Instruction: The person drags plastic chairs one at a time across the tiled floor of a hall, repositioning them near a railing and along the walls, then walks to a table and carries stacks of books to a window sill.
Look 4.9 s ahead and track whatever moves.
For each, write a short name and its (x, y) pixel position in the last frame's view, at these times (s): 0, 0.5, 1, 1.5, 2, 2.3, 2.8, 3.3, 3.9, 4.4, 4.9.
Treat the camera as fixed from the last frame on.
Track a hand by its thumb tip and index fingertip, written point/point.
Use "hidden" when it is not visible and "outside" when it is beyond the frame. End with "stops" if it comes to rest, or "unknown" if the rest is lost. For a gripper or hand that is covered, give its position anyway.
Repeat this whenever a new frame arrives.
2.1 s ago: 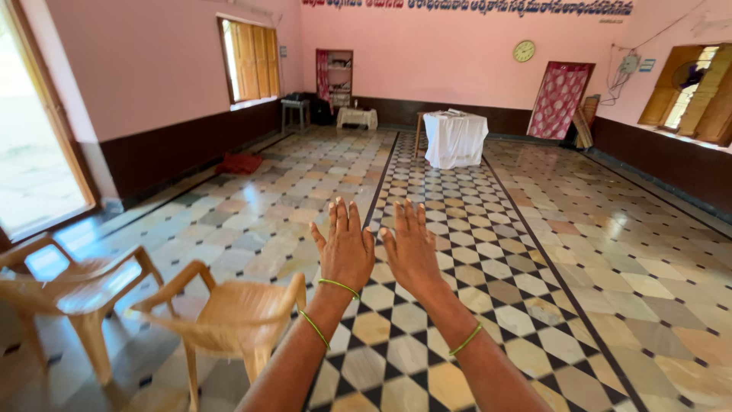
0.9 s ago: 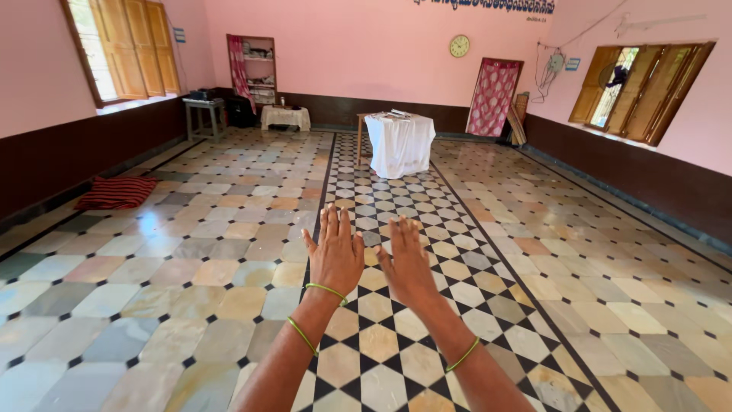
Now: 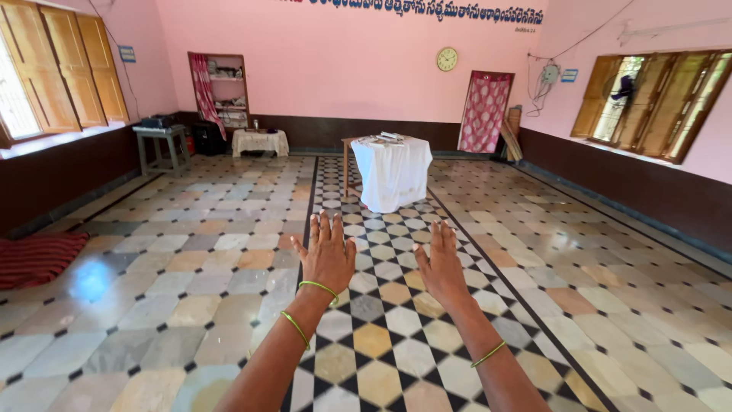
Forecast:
left hand: (349, 243)/(335, 217) (339, 201)/(326, 183) (355, 175)/(347, 163) (359, 155)/(351, 146) (362, 138)/(355, 129) (369, 135)/(363, 128) (369, 123)/(364, 118) (350, 113)/(346, 109) (363, 103)/(359, 98) (374, 99)/(371, 94) (383, 97)/(382, 93)
right hand: (414, 247)/(435, 223) (386, 210)/(402, 191) (393, 181)/(408, 169) (388, 164)/(400, 153) (395, 148)/(405, 139) (400, 141)/(409, 133) (390, 129)/(397, 121) (371, 119)/(377, 113) (379, 114)/(386, 108) (385, 103)/(393, 99) (393, 101)/(402, 97)

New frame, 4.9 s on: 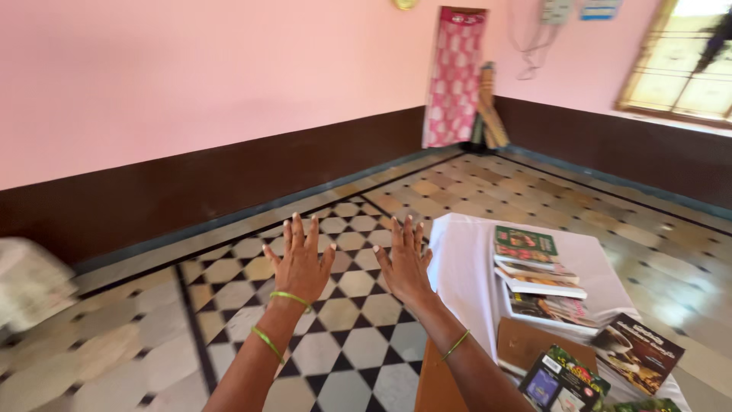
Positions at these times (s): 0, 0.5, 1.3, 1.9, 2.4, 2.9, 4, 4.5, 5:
black paperback with cover pictures: (563, 383) (563, 383) (563, 383) (563, 383) (563, 383) (563, 383) outside outside outside
left hand: (333, 248)/(313, 220) (404, 230)/(396, 205) (585, 299)/(594, 271) outside outside outside outside outside outside
right hand: (375, 248)/(394, 220) (432, 242)/(457, 226) (625, 340)/(686, 350) outside outside outside outside outside outside

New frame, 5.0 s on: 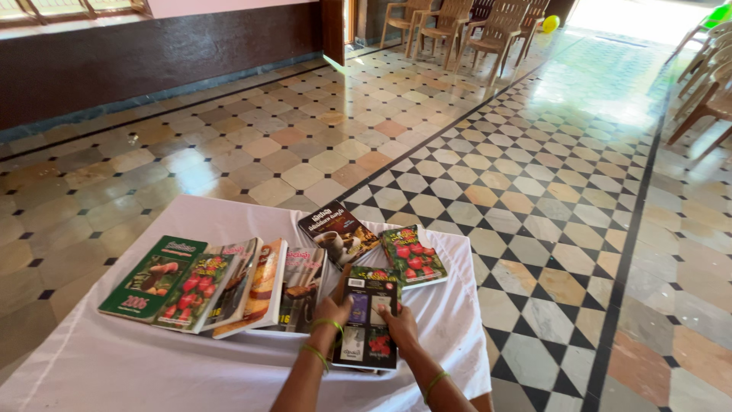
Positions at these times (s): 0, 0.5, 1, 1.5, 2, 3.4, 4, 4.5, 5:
black paperback with cover pictures: (368, 317) (370, 323) (369, 323) (404, 294) (605, 348) hidden hidden hidden hidden
brown book: (341, 320) (338, 326) (336, 324) (365, 280) (554, 319) hidden hidden hidden hidden
left hand: (355, 297)/(329, 298) (363, 314)/(338, 321) (359, 316)/(336, 312) (390, 284)/(377, 274) (560, 301)/(548, 296) unknown
right hand: (380, 307)/(394, 310) (382, 315)/(387, 318) (381, 317)/(390, 312) (417, 299)/(420, 289) (617, 357)/(647, 320) unknown

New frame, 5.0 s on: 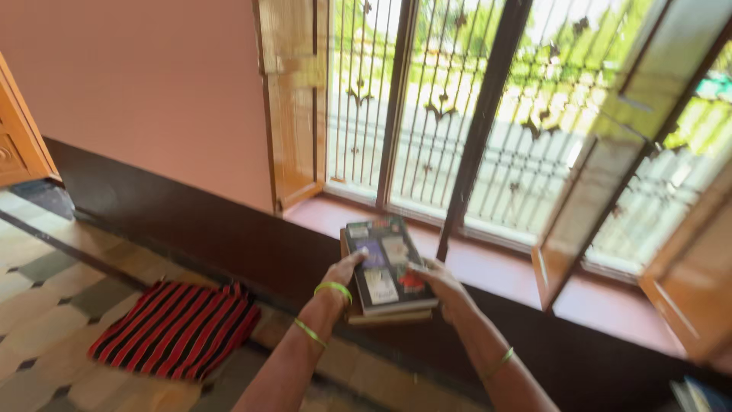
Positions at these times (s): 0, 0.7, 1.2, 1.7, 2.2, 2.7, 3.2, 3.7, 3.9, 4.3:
black paperback with cover pictures: (388, 265) (376, 255) (374, 262) (378, 254) (373, 233) hidden hidden hidden hidden hidden
brown book: (363, 309) (359, 260) (363, 266) (372, 247) (372, 247) hidden hidden hidden hidden hidden
left hand: (364, 249)/(368, 261) (362, 255)/(363, 261) (362, 265)/(349, 268) (352, 234)/(337, 230) (297, 194)/(272, 184) (106, 247)/(45, 239) unknown
right hand: (410, 263)/(404, 259) (390, 259)/(385, 254) (392, 260)/(399, 252) (376, 237)/(381, 231) (319, 191)/(321, 179) (138, 233)/(128, 206) unknown

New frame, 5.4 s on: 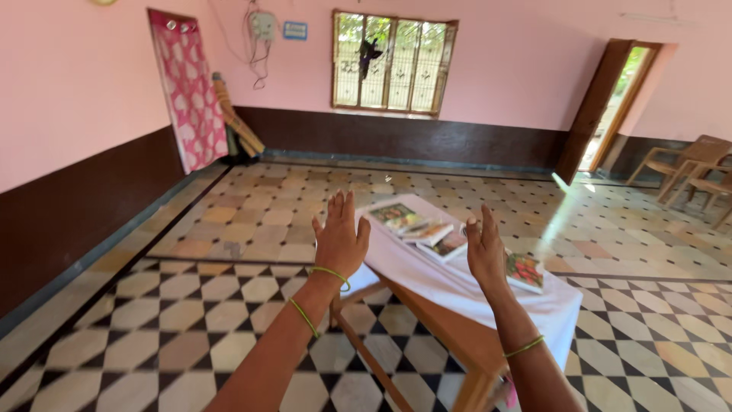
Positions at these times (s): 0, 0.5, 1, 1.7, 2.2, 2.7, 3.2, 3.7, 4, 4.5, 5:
green 2006 book: (390, 212) (390, 212) (390, 212) (421, 255) (424, 267) (425, 263) (449, 284) (454, 280) stops
book with red fruit cover: (405, 222) (405, 222) (405, 222) (405, 222) (405, 222) (405, 222) (416, 242) (422, 235) (426, 243) stops
left hand: (365, 216)/(350, 188) (360, 198)/(354, 181) (391, 204)/(390, 196) (417, 254)/(413, 247) (413, 266)/(406, 260) (421, 256)/(413, 256) (436, 276)/(433, 275) (443, 280)/(440, 284) (446, 288)/(443, 289) (446, 282)/(445, 294) (449, 285)/(449, 295)
right hand: (472, 217)/(486, 203) (436, 204)/(450, 196) (444, 222)/(457, 219) (452, 282)/(473, 279) (449, 304)/(470, 289) (446, 303)/(469, 287) (474, 293)/(478, 294) (460, 286)/(474, 281) (461, 294)/(475, 292) (466, 294)/(473, 294) (468, 291)/(472, 295)

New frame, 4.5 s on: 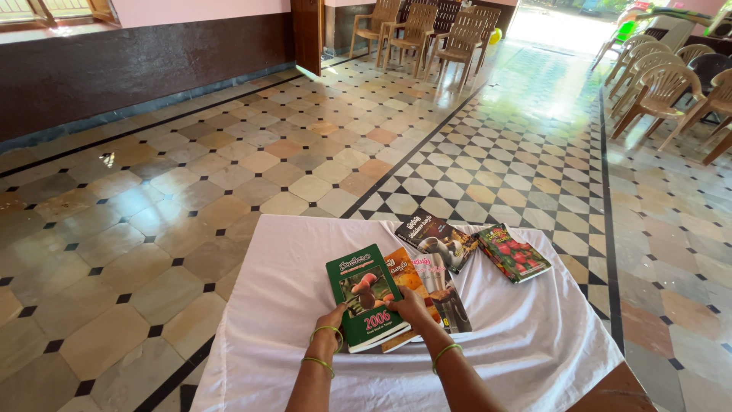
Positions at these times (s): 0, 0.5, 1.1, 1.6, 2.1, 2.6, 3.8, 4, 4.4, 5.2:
green 2006 book: (366, 295) (367, 292) (408, 268) (595, 296) outside outside hidden hidden hidden hidden
book with red fruit cover: (379, 340) (378, 339) (415, 332) (617, 404) outside outside hidden hidden hidden hidden
left hand: (347, 299)/(351, 311) (358, 304)/(359, 310) (395, 277)/(390, 275) (549, 298)/(545, 291) outside outside unknown
right hand: (386, 303)/(389, 294) (388, 299)/(389, 296) (432, 283)/(421, 291) (617, 326)/(599, 318) outside unknown

